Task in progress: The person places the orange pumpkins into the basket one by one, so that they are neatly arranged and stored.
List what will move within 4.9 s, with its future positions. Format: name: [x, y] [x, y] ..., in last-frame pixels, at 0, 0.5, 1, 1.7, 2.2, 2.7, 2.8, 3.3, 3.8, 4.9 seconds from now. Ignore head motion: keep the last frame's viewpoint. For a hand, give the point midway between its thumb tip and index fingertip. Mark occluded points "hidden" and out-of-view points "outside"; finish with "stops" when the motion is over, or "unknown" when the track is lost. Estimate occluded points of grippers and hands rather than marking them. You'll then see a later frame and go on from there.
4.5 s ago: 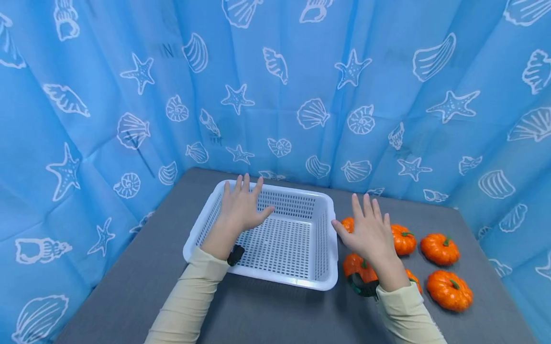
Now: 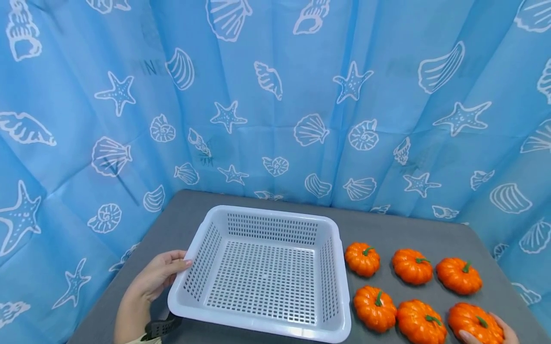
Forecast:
small orange pumpkin: hidden hidden [473, 319] [477, 317] [466, 307] [456, 298] [451, 296] [426, 283] [399, 266] [342, 247]

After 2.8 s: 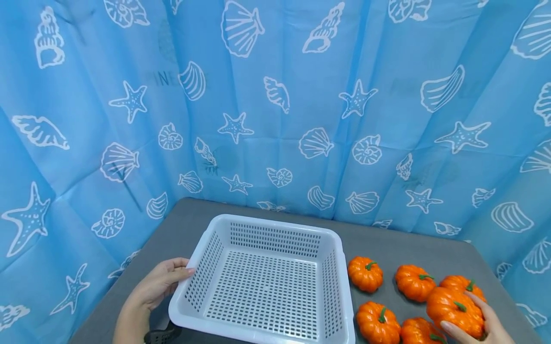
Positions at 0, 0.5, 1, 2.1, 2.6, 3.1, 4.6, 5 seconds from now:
small orange pumpkin: [455, 312] [431, 298] [402, 280] [346, 259] [323, 255] [302, 246] [241, 242] [235, 247]
right hand: [465, 303] [440, 289] [408, 271] [349, 252] [326, 250] [305, 242] [244, 240] [237, 248]

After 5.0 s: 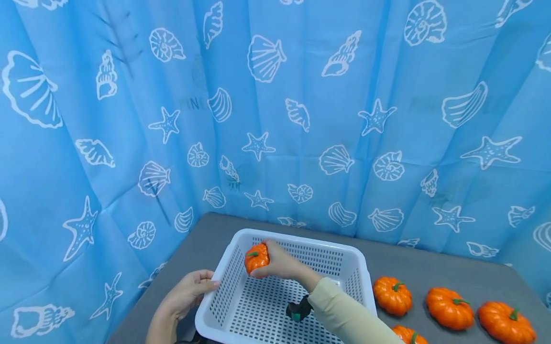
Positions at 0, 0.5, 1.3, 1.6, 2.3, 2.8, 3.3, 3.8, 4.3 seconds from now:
small orange pumpkin: [257, 259] [252, 265] [252, 270] stops
right hand: [258, 260] [255, 264] [255, 269] [256, 269] [258, 271] [267, 270] [284, 257] [323, 234] [387, 257]

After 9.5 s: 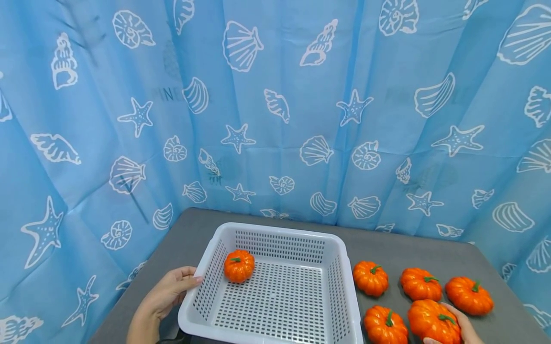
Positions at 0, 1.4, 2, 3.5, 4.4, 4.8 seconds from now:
small orange pumpkin: hidden [362, 250] [325, 234] [274, 252] [269, 267] [269, 269]

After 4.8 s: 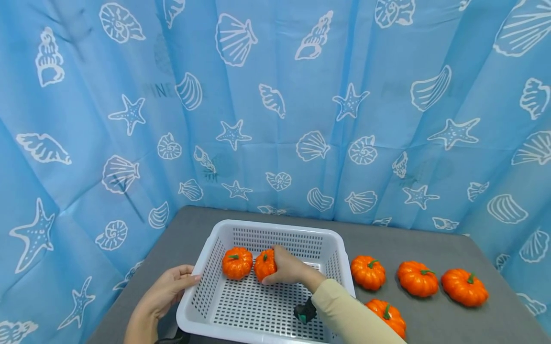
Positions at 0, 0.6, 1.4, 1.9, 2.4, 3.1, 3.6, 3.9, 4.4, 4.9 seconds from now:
right hand: [272, 265] [272, 265] [276, 270] [280, 260] [293, 247] [349, 249] [388, 288] [395, 308] [394, 313] [390, 314]

